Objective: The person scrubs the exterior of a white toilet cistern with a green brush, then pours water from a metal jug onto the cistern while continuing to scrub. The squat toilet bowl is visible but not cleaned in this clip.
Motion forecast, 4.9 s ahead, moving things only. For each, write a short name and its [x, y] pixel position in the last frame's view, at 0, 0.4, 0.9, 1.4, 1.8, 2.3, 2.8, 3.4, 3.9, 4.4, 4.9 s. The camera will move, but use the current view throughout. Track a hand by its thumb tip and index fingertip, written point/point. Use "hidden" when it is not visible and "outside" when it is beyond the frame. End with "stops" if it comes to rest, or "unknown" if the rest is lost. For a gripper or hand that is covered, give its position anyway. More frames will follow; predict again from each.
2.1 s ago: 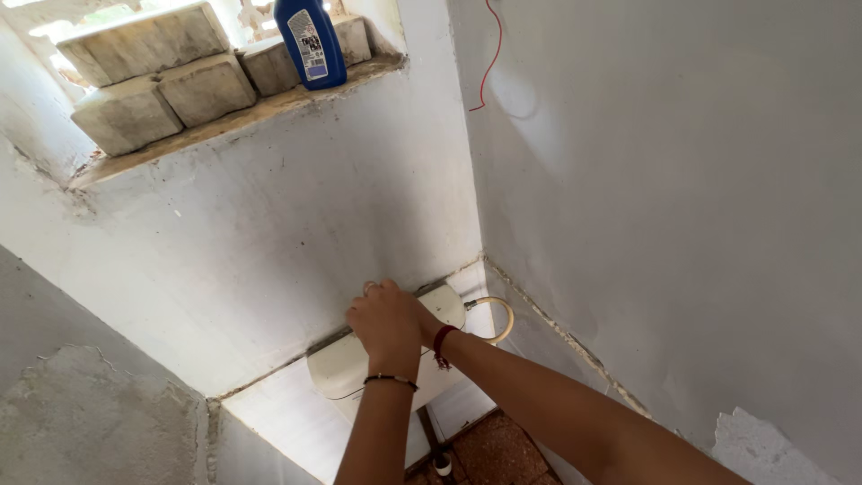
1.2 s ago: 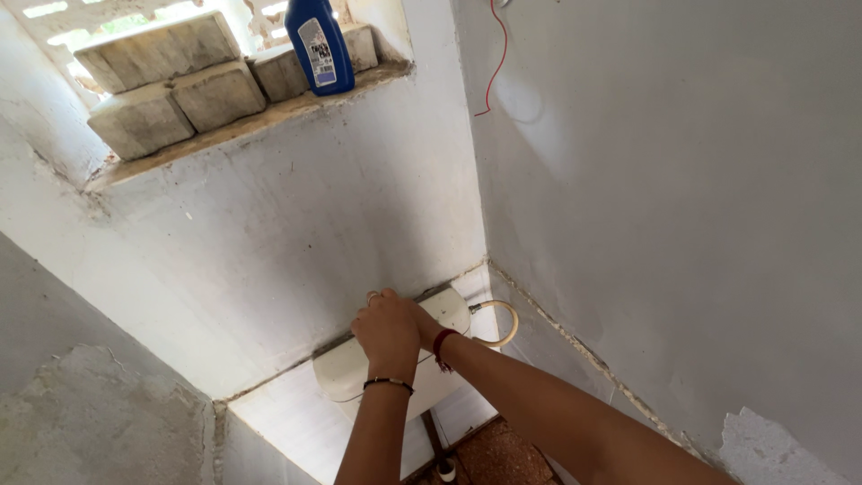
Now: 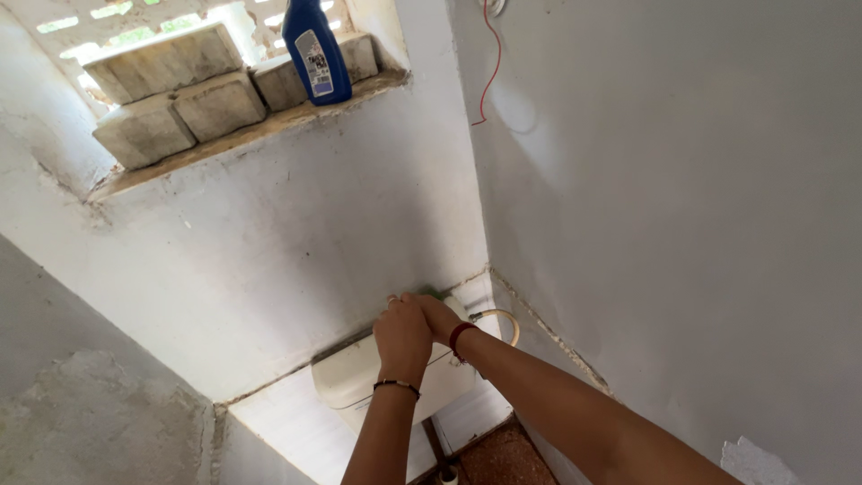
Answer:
green scrub brush: [424, 292] [441, 282] [435, 284] [437, 286] [439, 287] [442, 288] [436, 282] [430, 285] [434, 296] [434, 293] [391, 322]
left hand: [412, 323]/[403, 311] [402, 295]/[397, 290] [422, 294]/[417, 292] [422, 291]/[416, 293] [432, 308]/[422, 304] [444, 315]/[435, 312] [454, 317]/[441, 308] [451, 316]/[443, 312] [448, 328]/[445, 330] [438, 326]/[435, 328] [390, 361]/[383, 361]
right hand: [401, 313]/[400, 314] [399, 306]/[398, 302] [412, 304]/[419, 304] [412, 309]/[421, 308] [416, 316]/[423, 315] [419, 320]/[417, 311] [426, 315]/[422, 313] [426, 318]/[421, 316] [422, 331]/[425, 329] [416, 338]/[419, 335] [376, 366]/[374, 357]

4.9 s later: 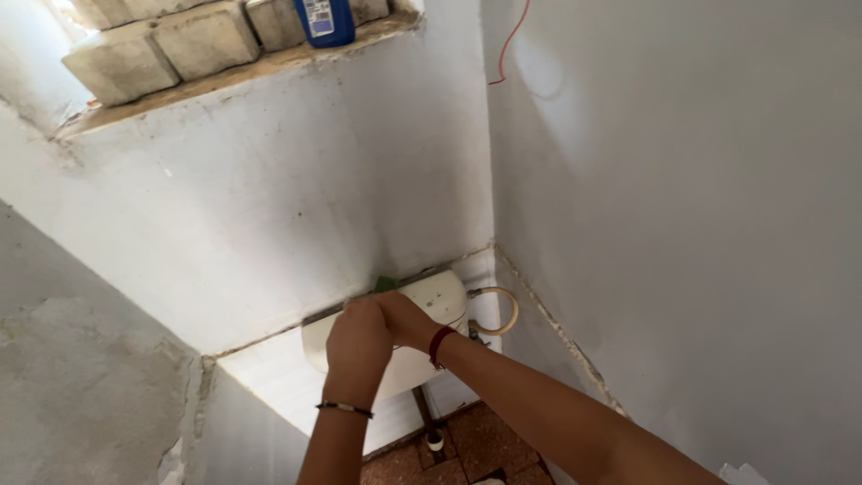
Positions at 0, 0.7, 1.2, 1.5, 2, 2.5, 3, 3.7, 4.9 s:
green scrub brush: [385, 286] [334, 310] [327, 313] [339, 311] [408, 281] [452, 277] [314, 323] hidden hidden
left hand: [378, 327]/[371, 325] [351, 301]/[340, 309] [340, 293]/[327, 311] [351, 290]/[338, 305] [419, 266]/[405, 277] [445, 301]/[424, 301] [337, 344]/[316, 346] [341, 331]/[335, 326] [349, 304]/[342, 311]
right hand: [364, 327]/[363, 317] [339, 333]/[336, 317] [333, 337]/[340, 335] [340, 331]/[346, 323] [396, 295]/[405, 292] [416, 310]/[423, 312] [312, 358]/[314, 355] [335, 353]/[345, 355] [347, 334]/[346, 329]

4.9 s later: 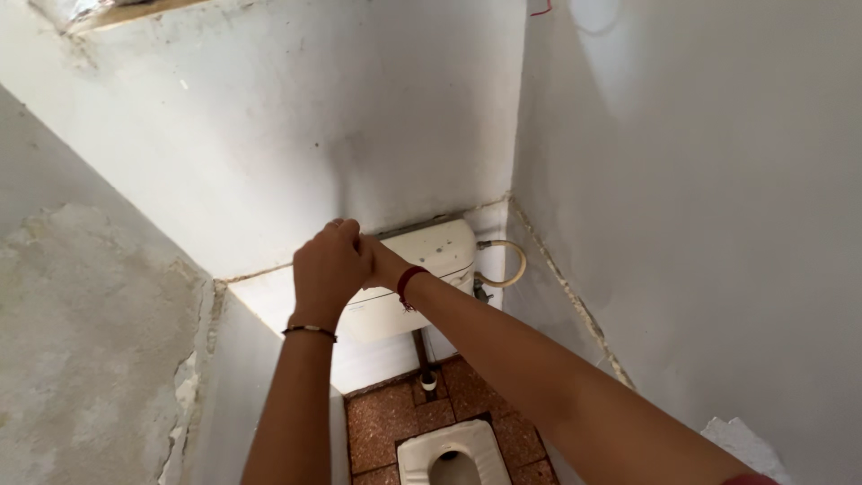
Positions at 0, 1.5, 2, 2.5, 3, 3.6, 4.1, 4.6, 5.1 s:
green scrub brush: hidden [486, 214] [461, 219] [437, 224] [420, 235] [325, 259] [330, 252] [341, 249] [364, 271]
left hand: [361, 242]/[353, 248] [486, 223]/[472, 225] [512, 208]/[488, 214] [479, 208]/[445, 226] [386, 236]/[395, 255] [350, 229]/[350, 263] [354, 236]/[353, 261] [358, 218]/[349, 246] [373, 213]/[368, 236]
right hand: [353, 273]/[352, 269] [442, 241]/[447, 238] [464, 246]/[469, 237] [425, 242]/[433, 239] [368, 269]/[367, 257] [336, 281]/[341, 274] [342, 283]/[348, 277] [339, 269]/[343, 256] [363, 258]/[365, 253]

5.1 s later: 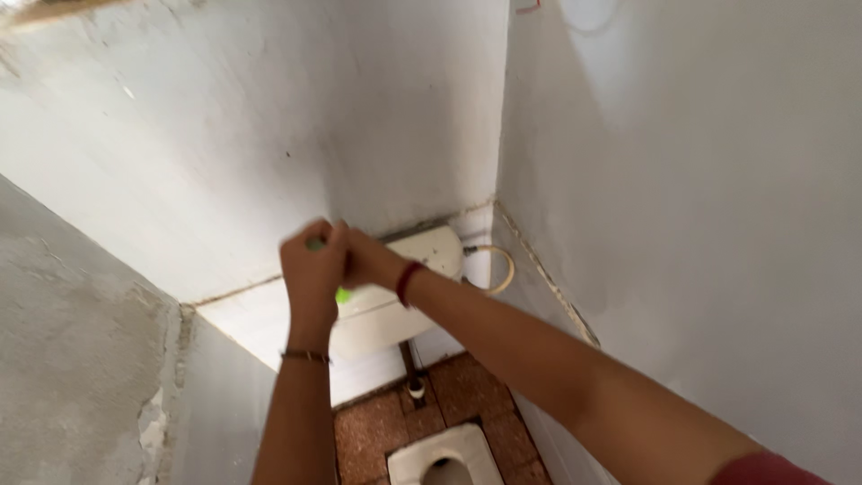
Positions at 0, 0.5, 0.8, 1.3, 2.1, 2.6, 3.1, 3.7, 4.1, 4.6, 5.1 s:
green scrub brush: [338, 284] [326, 262] [344, 260] [407, 235] [430, 230] [438, 230] [402, 212] [311, 229] [300, 263] [402, 223] [422, 234]
left hand: [343, 226]/[338, 250] [342, 237]/[340, 267] [362, 237]/[369, 257] [433, 219]/[426, 240] [443, 211]/[446, 240] [446, 169]/[443, 196] [435, 194]/[425, 225] [340, 209]/[339, 239] [361, 211]/[354, 230] [414, 169]/[405, 191] [350, 204]/[346, 232]
right hand: [338, 271]/[339, 266] [328, 277]/[338, 274] [351, 274]/[357, 268] [401, 253]/[409, 249] [424, 247]/[432, 251] [424, 219]/[433, 227] [416, 232]/[428, 241] [328, 252]/[342, 256] [330, 262]/[329, 253] [392, 213]/[405, 212] [357, 242]/[367, 252]

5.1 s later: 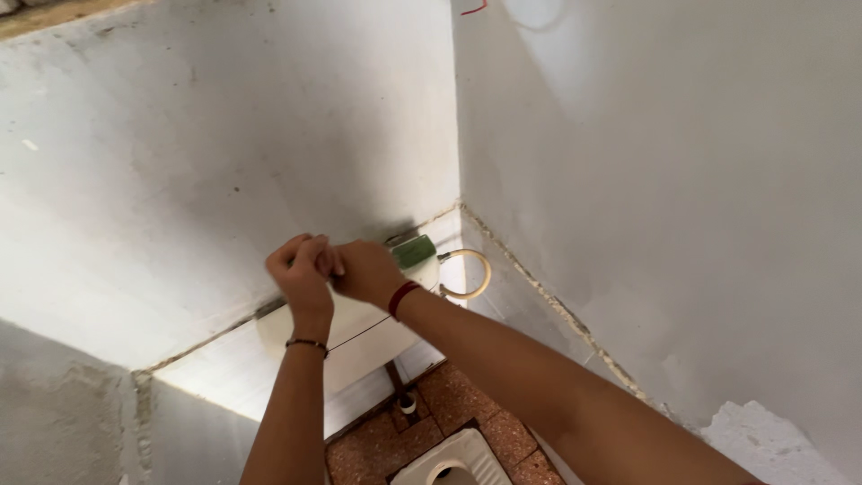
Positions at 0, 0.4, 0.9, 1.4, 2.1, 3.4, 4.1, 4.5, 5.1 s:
green scrub brush: [404, 255] [367, 286] [346, 305] [425, 322] [405, 282] [441, 250] [433, 217] [443, 212] [445, 289]
left hand: [322, 237]/[321, 268] [301, 284]/[307, 319] [383, 292]/[378, 333] [407, 350]/[413, 381] [405, 303]/[410, 330] [434, 257]/[434, 286] [466, 229]/[463, 234] [450, 230]/[454, 243] [463, 215]/[455, 240]
right hand: [334, 268]/[346, 278] [305, 314]/[321, 317] [365, 316]/[373, 314] [376, 340]/[396, 351] [386, 320]/[391, 312] [409, 282]/[420, 286] [421, 249]/[419, 255] [421, 255]/[422, 249] [419, 259]/[438, 275]

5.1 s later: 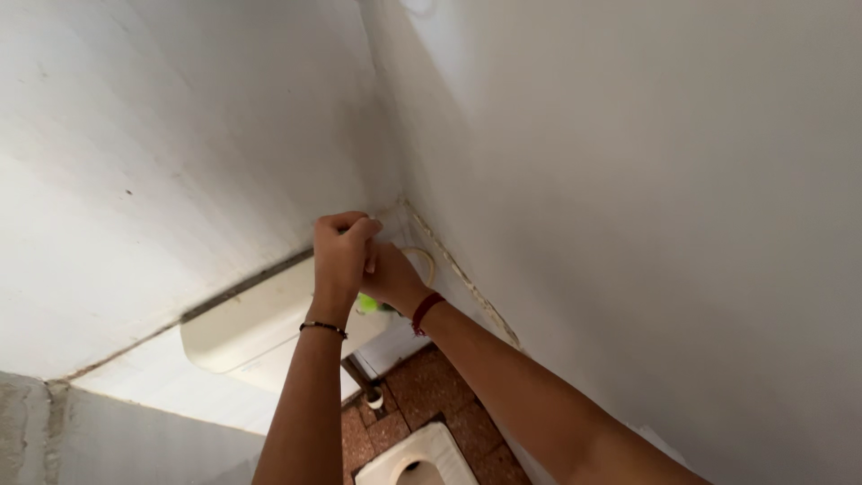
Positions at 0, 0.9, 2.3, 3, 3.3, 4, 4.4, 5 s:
green scrub brush: [372, 299] [274, 261] [293, 316] [302, 310] [311, 306] [330, 285] [334, 274] [307, 304]
left hand: [374, 226]/[368, 252] [294, 254]/[280, 287] [233, 376]/[273, 394] [234, 345]/[268, 363] [247, 329]/[280, 356] [257, 319]/[287, 341] [276, 292]/[295, 323] [254, 331]/[279, 358]
right hand: [350, 270]/[370, 284] [297, 303]/[306, 296] [273, 357]/[291, 356] [277, 338]/[294, 345] [289, 332]/[308, 337] [299, 319]/[313, 317] [306, 311]/[319, 303] [279, 348]/[290, 341]

